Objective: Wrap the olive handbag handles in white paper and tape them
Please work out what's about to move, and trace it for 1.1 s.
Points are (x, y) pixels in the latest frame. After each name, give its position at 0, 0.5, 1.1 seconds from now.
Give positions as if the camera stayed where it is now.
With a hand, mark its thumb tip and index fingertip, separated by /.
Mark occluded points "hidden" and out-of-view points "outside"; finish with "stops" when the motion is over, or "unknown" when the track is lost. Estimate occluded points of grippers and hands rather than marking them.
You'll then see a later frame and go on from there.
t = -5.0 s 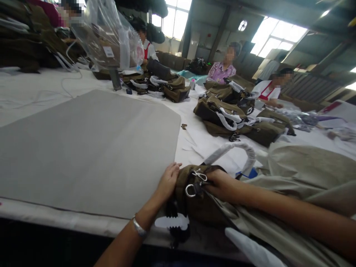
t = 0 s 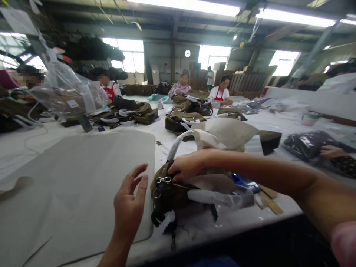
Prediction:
olive handbag with white-wrapped handles: (184, 197) (206, 200) (205, 193)
beige stuffing paper sheet: (222, 141) (238, 149) (232, 145)
left hand: (149, 178)/(147, 167) (243, 208)/(235, 150) (215, 161)/(214, 139)
right hand: (179, 180)/(174, 181) (251, 152)/(246, 147) (259, 160)/(228, 163)

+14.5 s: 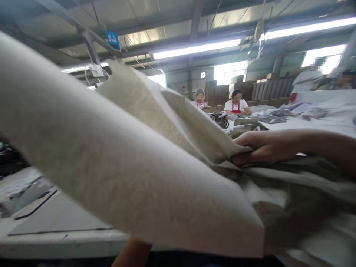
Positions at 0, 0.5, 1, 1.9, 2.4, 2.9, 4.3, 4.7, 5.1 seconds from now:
beige stuffing paper sheet: (156, 163) (184, 190) (186, 182) (190, 194) (186, 189) hidden (203, 171) (203, 163) (202, 164)
rolled black shoulder strap: hidden hidden hidden hidden (161, 153) (200, 171) (196, 167) (191, 167) (186, 166)
right hand: (236, 161)/(234, 164) (203, 173)/(201, 170) (199, 166)/(191, 165) (199, 186)/(190, 184) (197, 182)/(188, 183) unknown

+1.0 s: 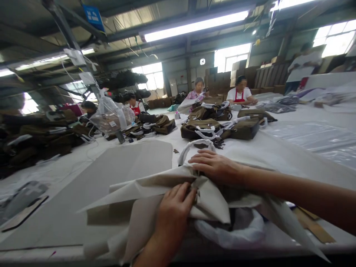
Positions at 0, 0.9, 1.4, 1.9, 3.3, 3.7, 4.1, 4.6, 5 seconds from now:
beige stuffing paper sheet: (186, 197) (191, 212) (186, 204) hidden (207, 181) (208, 174) (205, 171) (205, 175) (201, 182)
rolled black shoulder strap: hidden hidden (158, 154) (210, 179) (201, 173) (194, 173) (187, 173) (178, 173) (181, 172)
right hand: (202, 174)/(192, 172) (202, 199)/(191, 198) (200, 194)/(188, 196) unknown

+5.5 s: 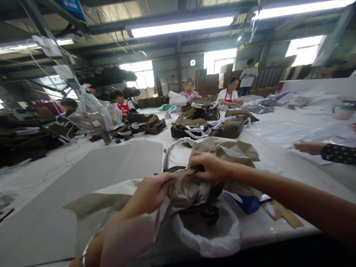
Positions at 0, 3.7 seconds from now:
olive handbag with white-wrapped handles: (203, 210) (162, 210)
beige stuffing paper sheet: (184, 187) (216, 173)
left hand: (172, 181)/(179, 178) (185, 217)/(183, 222)
right hand: (193, 178)/(192, 174) (181, 208)/(184, 222)

